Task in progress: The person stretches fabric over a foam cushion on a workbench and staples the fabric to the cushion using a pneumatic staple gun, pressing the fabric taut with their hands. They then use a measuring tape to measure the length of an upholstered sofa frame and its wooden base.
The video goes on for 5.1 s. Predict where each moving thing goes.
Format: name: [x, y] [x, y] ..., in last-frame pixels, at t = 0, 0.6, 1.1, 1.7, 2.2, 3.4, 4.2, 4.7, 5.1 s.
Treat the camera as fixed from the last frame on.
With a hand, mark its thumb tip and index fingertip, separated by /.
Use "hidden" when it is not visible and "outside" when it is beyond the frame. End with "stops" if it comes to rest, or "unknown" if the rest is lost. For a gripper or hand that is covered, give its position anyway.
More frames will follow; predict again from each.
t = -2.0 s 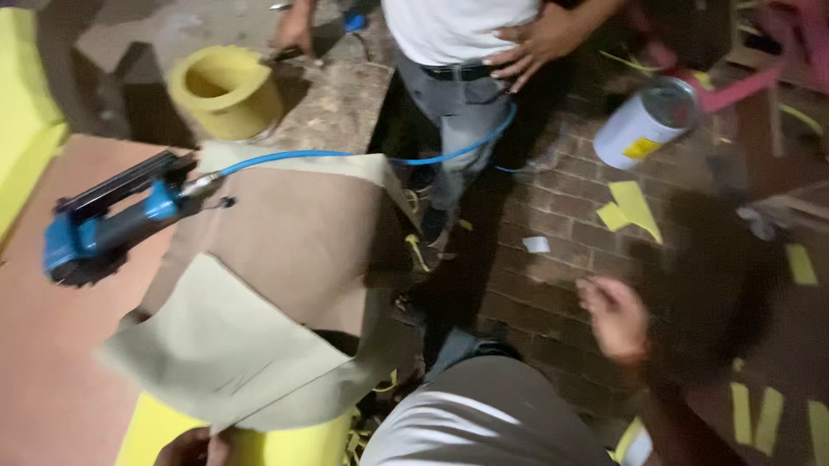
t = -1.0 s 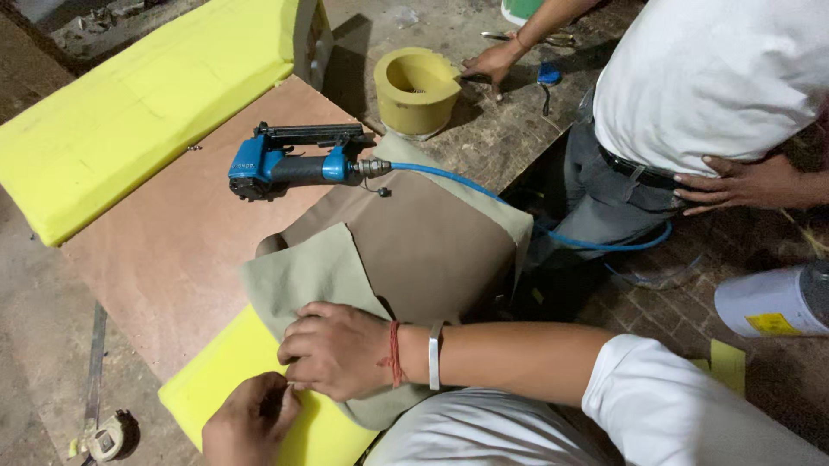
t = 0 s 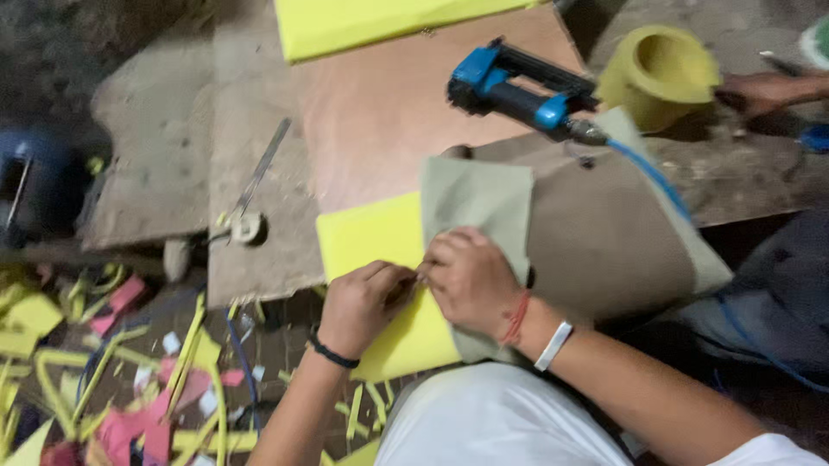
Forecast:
blue pneumatic staple gun: [518, 91] [518, 91] [518, 91] [518, 91] [518, 91] [491, 50] [449, 224] [440, 215] [434, 227]
brown fabric with pale green backing: [557, 239] [553, 235] [552, 232] [551, 231] [548, 234] [530, 216] [521, 205] [543, 224] [543, 224]
left hand: [410, 290]/[407, 274] [419, 280]/[401, 270] [399, 272]/[391, 257] [394, 270]/[394, 254] [410, 273]/[407, 260] [392, 268]/[390, 260] [406, 258]/[404, 253] [390, 295]/[394, 286] [426, 325]/[423, 308]
right hand: [427, 282]/[425, 274] [423, 276]/[422, 266] [420, 266]/[418, 263] [421, 257]/[419, 251] [419, 263]/[419, 258] [483, 82]/[488, 43] [475, 254]/[480, 228] [471, 248]/[481, 227] [465, 257]/[466, 234]

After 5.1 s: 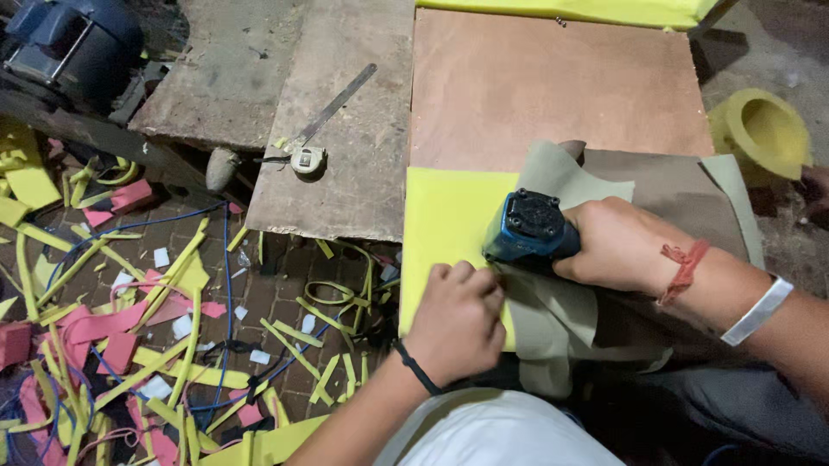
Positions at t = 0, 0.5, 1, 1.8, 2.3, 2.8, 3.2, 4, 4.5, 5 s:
blue pneumatic staple gun: [534, 229] [531, 239] [540, 273] [533, 268] [534, 268] [522, 260] [528, 248] [545, 217] [535, 226] [553, 203]
left hand: [497, 324]/[496, 305] [470, 268]/[476, 266] [508, 230]/[522, 229] [502, 227]/[513, 229] [503, 230]/[515, 229] [440, 198]/[458, 191] [426, 201]/[436, 197] [455, 272]/[458, 258] [457, 266]/[461, 254] [456, 261]/[459, 251]
right hand: [557, 269]/[560, 246] [562, 277]/[551, 248] [560, 296]/[550, 275] [539, 301]/[549, 282] [544, 301]/[550, 281] [545, 293]/[562, 287] [550, 287]/[552, 262] [565, 255]/[583, 239] [563, 258]/[573, 238] [574, 242]/[591, 231]

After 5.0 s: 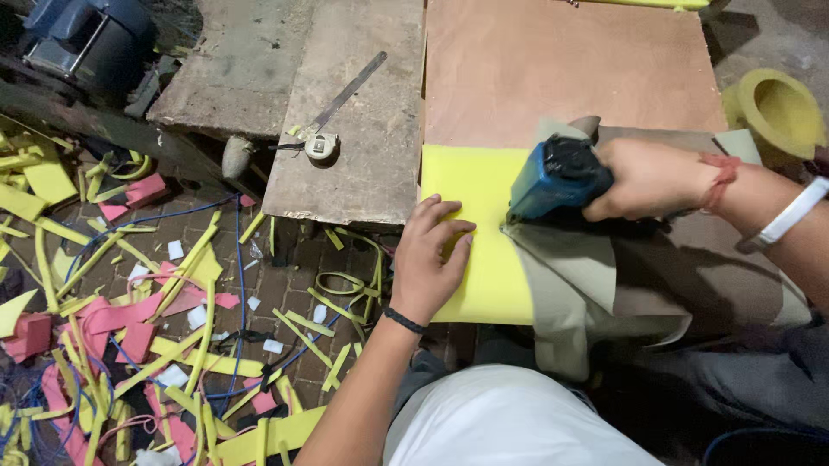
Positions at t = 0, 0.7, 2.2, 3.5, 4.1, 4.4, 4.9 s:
blue pneumatic staple gun: [562, 177] [611, 30] [597, 62] stops
brown fabric with pale green backing: [648, 239] [648, 239] [613, 239] [564, 215] [512, 195] [506, 195] [493, 199]
left hand: [465, 237]/[467, 227] [480, 233]/[468, 221] [415, 231]/[401, 238] [610, 252]/[581, 210] [556, 245]/[544, 208] [552, 258]/[544, 225] [564, 261]/[554, 233]
right hand: [584, 216]/[601, 205] [615, 67]/[622, 8] [496, 249]/[499, 201] [660, 221]/[658, 188] [561, 214]/[548, 166] [563, 214]/[564, 154] [482, 209]/[467, 205]

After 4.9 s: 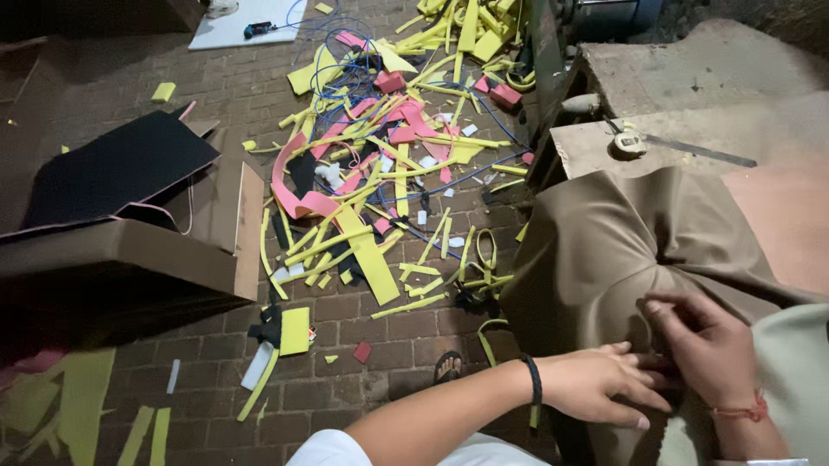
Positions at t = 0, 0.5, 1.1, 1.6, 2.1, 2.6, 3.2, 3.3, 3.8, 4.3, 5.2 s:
brown fabric with pale green backing: [674, 304] [633, 276] [611, 259] [605, 252] [609, 248] [585, 257] [552, 246] [558, 249] [563, 257] [563, 270] [553, 251]
left hand: [640, 430]/[667, 414] [659, 424]/[638, 375] [576, 405]/[564, 383] [563, 350]/[553, 331] outside/[684, 437] [679, 410]/[648, 365] [602, 267]/[590, 239] [617, 290]/[615, 264] [697, 425]/[688, 413] outside outside/[710, 459]
right hand: [655, 301]/[649, 290] [618, 283]/[614, 277] [648, 344]/[649, 315] [712, 411]/[723, 387] [737, 419]/[751, 403] outside/[793, 444] [796, 348]/[807, 320] [802, 362]/[815, 334] [736, 416]/[728, 398] outside outside

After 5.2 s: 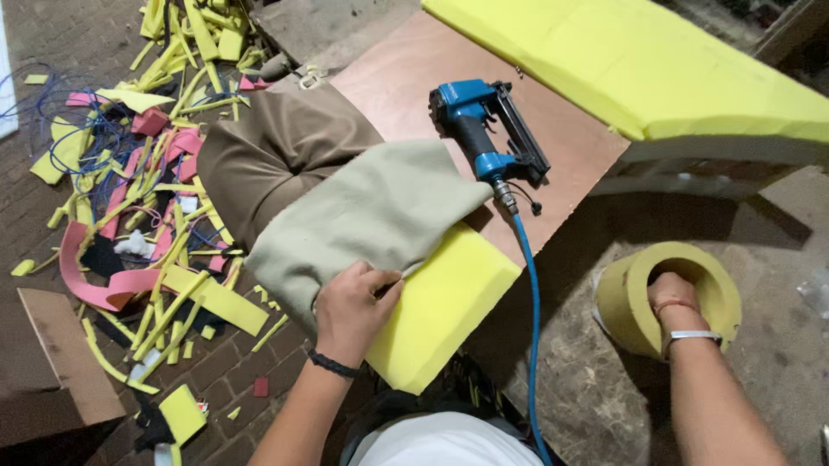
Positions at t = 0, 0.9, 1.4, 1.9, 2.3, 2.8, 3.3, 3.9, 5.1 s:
brown fabric with pale green backing: [330, 194] [366, 170] stops
left hand: [398, 283]/[398, 276] [287, 336]/[286, 323] [216, 378]/[217, 362] outside/[96, 452] [97, 462]/[97, 444] [52, 430]/outside outside outside [23, 465]/[25, 445]
right hand: [638, 280]/[653, 280] [337, 297]/[330, 292] [274, 332]/[278, 338] [170, 401]/[175, 402] [180, 388]/[191, 396] [223, 345]/[223, 344] [234, 306]/[237, 319] [207, 332]/[209, 340] [197, 350]/[198, 353]

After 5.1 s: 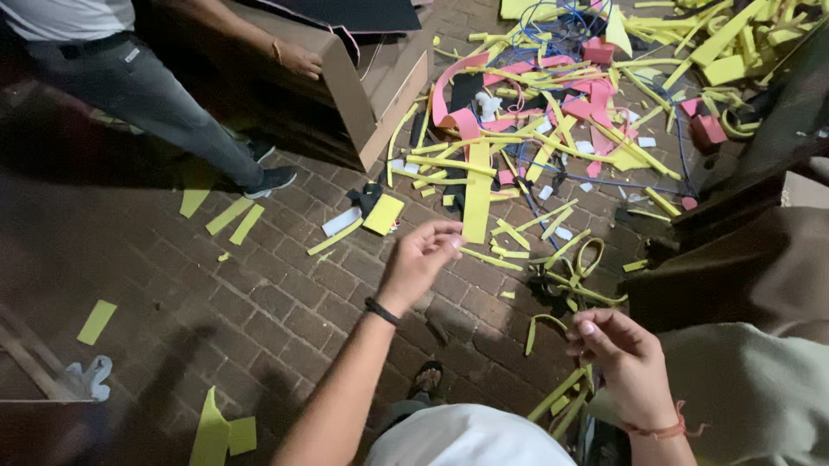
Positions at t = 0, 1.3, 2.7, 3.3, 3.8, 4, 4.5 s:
brown fabric with pale green backing: [738, 330] [738, 330] [738, 330] [756, 418] outside [726, 398] [706, 364]
left hand: [455, 241]/[460, 226] [339, 185]/[339, 169] outside/[723, 461] outside outside outside outside
right hand: [588, 324]/[577, 321] [559, 332]/[551, 331] outside outside outside outside outside

